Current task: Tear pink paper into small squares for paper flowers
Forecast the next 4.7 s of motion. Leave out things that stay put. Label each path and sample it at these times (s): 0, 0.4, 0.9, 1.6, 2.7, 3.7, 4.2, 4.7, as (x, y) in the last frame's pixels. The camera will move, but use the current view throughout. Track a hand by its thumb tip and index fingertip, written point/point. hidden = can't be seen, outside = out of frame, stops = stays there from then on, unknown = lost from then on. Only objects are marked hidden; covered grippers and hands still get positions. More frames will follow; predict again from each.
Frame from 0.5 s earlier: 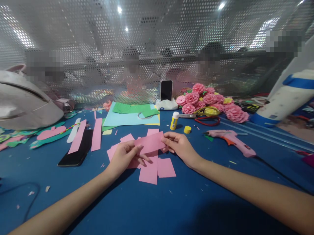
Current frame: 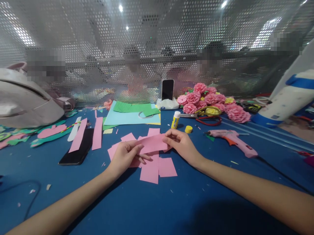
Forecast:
pink paper strip: (151, 144) (152, 145) (149, 140) (156, 149) (155, 149) (149, 148) stops
left hand: (147, 145)/(146, 150) (146, 145)/(146, 151) (144, 142)/(142, 148) (150, 148)/(142, 157) (145, 144)/(135, 147) (146, 146)/(147, 140) (147, 143)/(145, 146) (148, 144)/(146, 148)
right hand: (162, 138)/(166, 142) (163, 136)/(170, 143) (159, 141)/(167, 151) (164, 138)/(173, 156) (162, 154)/(160, 156) (159, 148)/(157, 152) (161, 146)/(159, 137) (161, 144)/(160, 135)

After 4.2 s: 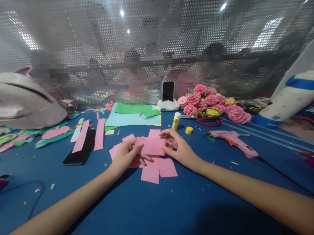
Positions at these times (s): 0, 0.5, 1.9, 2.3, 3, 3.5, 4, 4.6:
left hand: (148, 144)/(146, 146) (149, 144)/(147, 149) (144, 142)/(141, 151) (144, 143)/(140, 152) (142, 140)/(137, 149) (144, 143)/(143, 143) stops
right hand: (162, 147)/(160, 138) (161, 145)/(160, 136) (159, 144)/(164, 143) (162, 139)/(167, 146) (158, 146)/(166, 157) (164, 140)/(162, 153) (164, 145)/(159, 136) (163, 148)/(163, 148)

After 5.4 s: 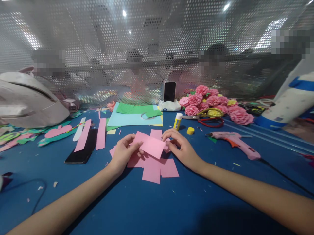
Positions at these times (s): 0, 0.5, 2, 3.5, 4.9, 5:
pink paper strip: (150, 145) (150, 145) (161, 166) (159, 167) (146, 161) (147, 163)
left hand: (145, 142)/(142, 140) (144, 141)/(142, 140) (159, 161)/(155, 165) (154, 155)/(148, 166) (150, 145)/(151, 146) (151, 147)/(153, 151)
right hand: (167, 142)/(164, 144) (169, 141)/(165, 143) (160, 161)/(160, 167) (157, 157)/(165, 162) (166, 142)/(171, 153) (170, 135)/(172, 146)

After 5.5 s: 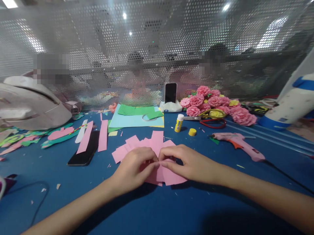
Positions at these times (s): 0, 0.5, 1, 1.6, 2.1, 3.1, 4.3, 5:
pink paper strip: (162, 172) (165, 175) (163, 169) (165, 160) (157, 158) (154, 153) (153, 146) (154, 145)
left hand: (157, 162)/(156, 169) (156, 166)/(156, 172) (162, 163)/(157, 169) (155, 153)/(154, 157) (153, 147)/(149, 148) (147, 147)/(150, 149) (144, 148)/(145, 149) (145, 145)/(142, 154)
right hand: (162, 163)/(166, 169) (162, 164)/(167, 169) (163, 159)/(164, 165) (164, 147)/(163, 151) (161, 148)/(166, 149) (162, 149)/(161, 143) (167, 143)/(166, 146) (167, 139)/(171, 146)

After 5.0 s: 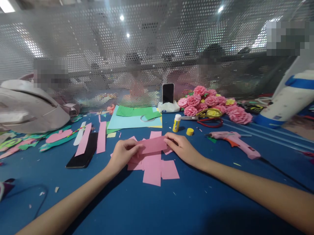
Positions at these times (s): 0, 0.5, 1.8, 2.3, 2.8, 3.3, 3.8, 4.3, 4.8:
pink paper strip: (152, 145) (152, 146) (151, 150) (155, 157) (159, 158) (158, 156) stops
left hand: (143, 145)/(140, 154) (142, 143)/(138, 154) (151, 148)/(150, 147) (157, 156)/(161, 158) (164, 164)/(162, 163) (163, 159)/(166, 160) (162, 157)/(166, 158) (161, 158)/(166, 160) (162, 158)/(165, 165)
right hand: (164, 139)/(169, 146) (163, 141)/(162, 141) (160, 157)/(158, 154) (157, 165)/(159, 163) (158, 156)/(164, 160) (159, 154)/(158, 147) (158, 152)/(161, 153) (159, 151)/(167, 155) (159, 152)/(165, 156)

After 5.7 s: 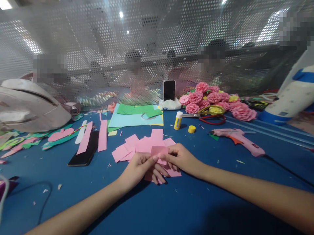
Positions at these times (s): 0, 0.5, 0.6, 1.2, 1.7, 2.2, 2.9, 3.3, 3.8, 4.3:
left hand: (162, 155)/(168, 170) (160, 153)/(166, 169) (159, 153)/(167, 168) (160, 154)/(168, 169) (162, 156)/(167, 170) (162, 153)/(164, 167) (164, 171)/(166, 149) (163, 170)/(167, 154) (161, 160)/(167, 150) (161, 157)/(167, 155)
right hand: (157, 156)/(169, 166) (156, 158)/(167, 168) (156, 157)/(168, 168) (159, 154)/(169, 171) (163, 147)/(170, 161) (171, 140)/(170, 150) (156, 164)/(161, 156) (156, 167)/(162, 158) (165, 148)/(165, 151) (160, 152)/(157, 147)

